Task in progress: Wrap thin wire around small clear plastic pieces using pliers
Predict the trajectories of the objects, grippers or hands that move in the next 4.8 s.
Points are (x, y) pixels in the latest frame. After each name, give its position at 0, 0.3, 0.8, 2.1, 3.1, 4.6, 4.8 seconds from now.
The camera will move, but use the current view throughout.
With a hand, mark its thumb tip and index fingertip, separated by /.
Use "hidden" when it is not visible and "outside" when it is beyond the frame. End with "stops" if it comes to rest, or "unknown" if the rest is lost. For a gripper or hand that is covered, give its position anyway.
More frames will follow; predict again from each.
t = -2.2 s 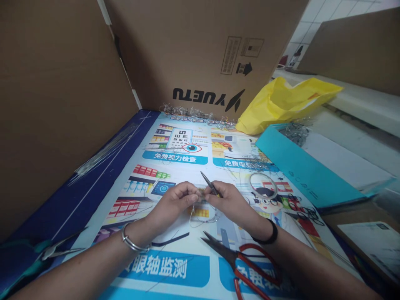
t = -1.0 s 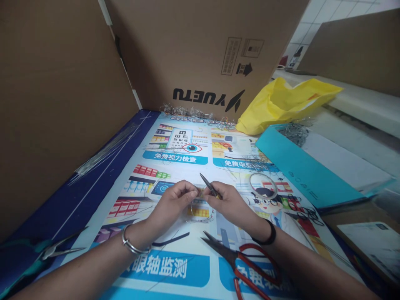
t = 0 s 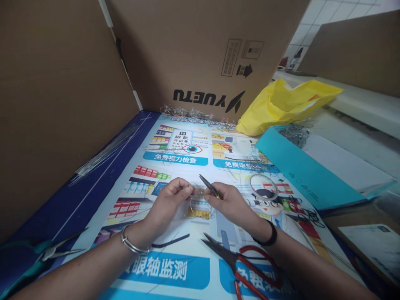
left hand: (193, 187)/(192, 192) (192, 187)/(192, 191) (194, 186)/(193, 197) (195, 193)/(196, 198) (197, 197)/(195, 198) (191, 194)/(191, 195) (193, 193)/(191, 194)
right hand: (206, 196)/(207, 198) (209, 192)/(209, 195) (209, 195)/(209, 198) (207, 197)/(211, 203) (205, 196)/(206, 201) (212, 195)/(211, 193) (216, 196)/(216, 195)

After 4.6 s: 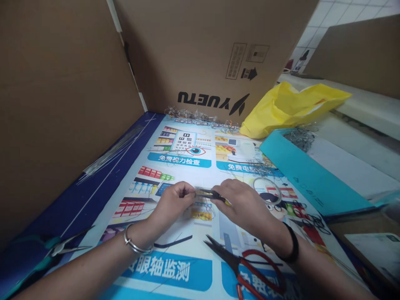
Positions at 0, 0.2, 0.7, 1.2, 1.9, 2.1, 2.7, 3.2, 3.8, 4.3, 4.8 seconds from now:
thin looped wire piece with clear plastic: (198, 197) (198, 197) (197, 197) (196, 198) (197, 200) (197, 199) (198, 202) stops
left hand: (195, 196)/(194, 197) (197, 194)/(194, 196) (195, 194)/(192, 188) (196, 194)/(192, 190) (195, 195)/(192, 192) (194, 195)/(192, 191) (196, 197)/(194, 192) stops
right hand: (215, 198)/(215, 195) (219, 198)/(219, 197) (219, 199)/(218, 199) (220, 199)/(219, 200) (214, 203)/(219, 204) (215, 202)/(219, 204) (217, 202)/(220, 202) (217, 201)/(223, 200) (223, 200)/(224, 204) (221, 202)/(223, 205) (219, 202)/(223, 204)

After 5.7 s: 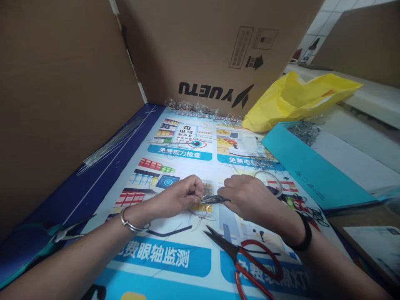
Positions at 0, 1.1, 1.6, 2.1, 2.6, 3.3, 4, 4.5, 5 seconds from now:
small needle-nose pliers: (217, 199) (220, 195) (218, 197) (215, 204) (215, 203) (216, 202) (216, 188) stops
thin looped wire piece with clear plastic: (200, 208) (200, 207) (200, 207) (198, 214) (198, 212) (199, 211) (201, 192) stops
left hand: (200, 199)/(201, 195) (202, 197)/(199, 191) (203, 199)/(200, 194) (205, 208)/(201, 202) (204, 205)/(200, 199) (205, 204)/(199, 198) (196, 179)/(194, 185) stops
right hand: (225, 199)/(228, 201) (228, 195)/(231, 198) (225, 196)/(229, 200) (222, 200)/(224, 204) (221, 199)/(223, 202) (222, 200)/(224, 203) (210, 193)/(218, 198) stops

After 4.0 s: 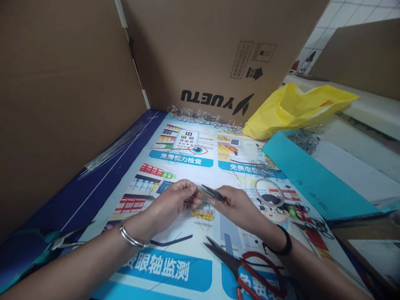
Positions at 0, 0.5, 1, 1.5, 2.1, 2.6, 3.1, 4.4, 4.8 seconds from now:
small needle-nose pliers: (217, 196) (217, 198) (219, 197) (221, 192) (222, 191) (219, 192) (218, 192) (202, 207) (183, 204)
thin looped wire piece with clear plastic: (202, 200) (204, 201) (204, 198) (205, 196) (205, 195) (204, 198) (202, 198) (175, 175) (161, 172)
left hand: (198, 186)/(195, 193) (195, 185)/(196, 192) (196, 185)/(197, 192) (200, 191)/(206, 191) (200, 192)/(201, 192) (204, 195)/(199, 196) (203, 196)/(195, 196) (172, 161)/(169, 171) (158, 152)/(156, 162)
right hand: (211, 201)/(219, 207) (211, 200)/(220, 208) (212, 200)/(221, 207) (211, 197)/(213, 202) (212, 196)/(213, 201) (210, 197)/(212, 202) (209, 198)/(212, 203) (200, 212)/(205, 207) (186, 207)/(190, 206)

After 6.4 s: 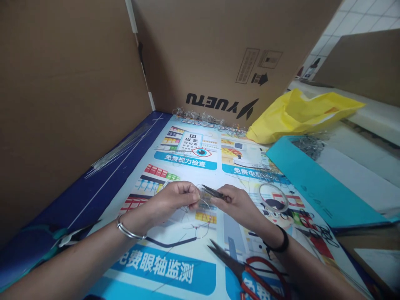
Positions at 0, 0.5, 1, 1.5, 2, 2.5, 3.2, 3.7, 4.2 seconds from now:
small needle-nose pliers: (219, 195) (225, 187) (216, 195) (216, 195) (216, 196) (217, 195) (217, 194) (220, 192) (220, 191)
thin looped wire piece with clear plastic: (202, 205) (197, 194) (196, 199) (195, 199) (193, 197) (196, 200) (195, 199) (198, 201) (198, 202)
left hand: (201, 195)/(197, 203) (195, 188)/(190, 193) (195, 190)/(190, 199) (196, 190)/(192, 195) (192, 187)/(190, 193) (197, 190)/(193, 197) (197, 188)/(194, 195) (200, 195)/(197, 201) (198, 195)/(196, 202)
right hand: (212, 198)/(217, 203) (218, 191)/(224, 197) (217, 197)/(220, 198) (220, 196)/(224, 198) (224, 195)/(224, 196) (222, 194)/(226, 198) (224, 194)/(226, 197) (219, 194)/(224, 195) (219, 194)/(221, 192)

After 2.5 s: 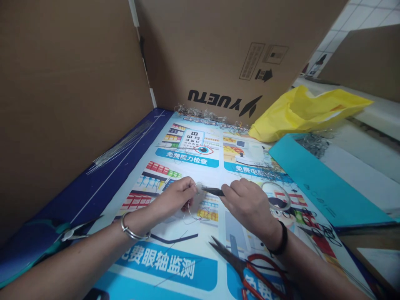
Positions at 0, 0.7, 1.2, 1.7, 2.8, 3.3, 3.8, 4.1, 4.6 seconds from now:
thin looped wire piece with clear plastic: (198, 197) (197, 196) (201, 199) (200, 199) (201, 203) stops
left hand: (199, 187)/(195, 194) (200, 186)/(196, 192) (202, 192)/(199, 198) (200, 192)/(198, 199) (198, 199)/(196, 209) stops
right hand: (224, 192)/(228, 196) (227, 191)/(228, 195) (221, 192)/(226, 193) (221, 192)/(223, 190) (220, 195)/(221, 194) stops

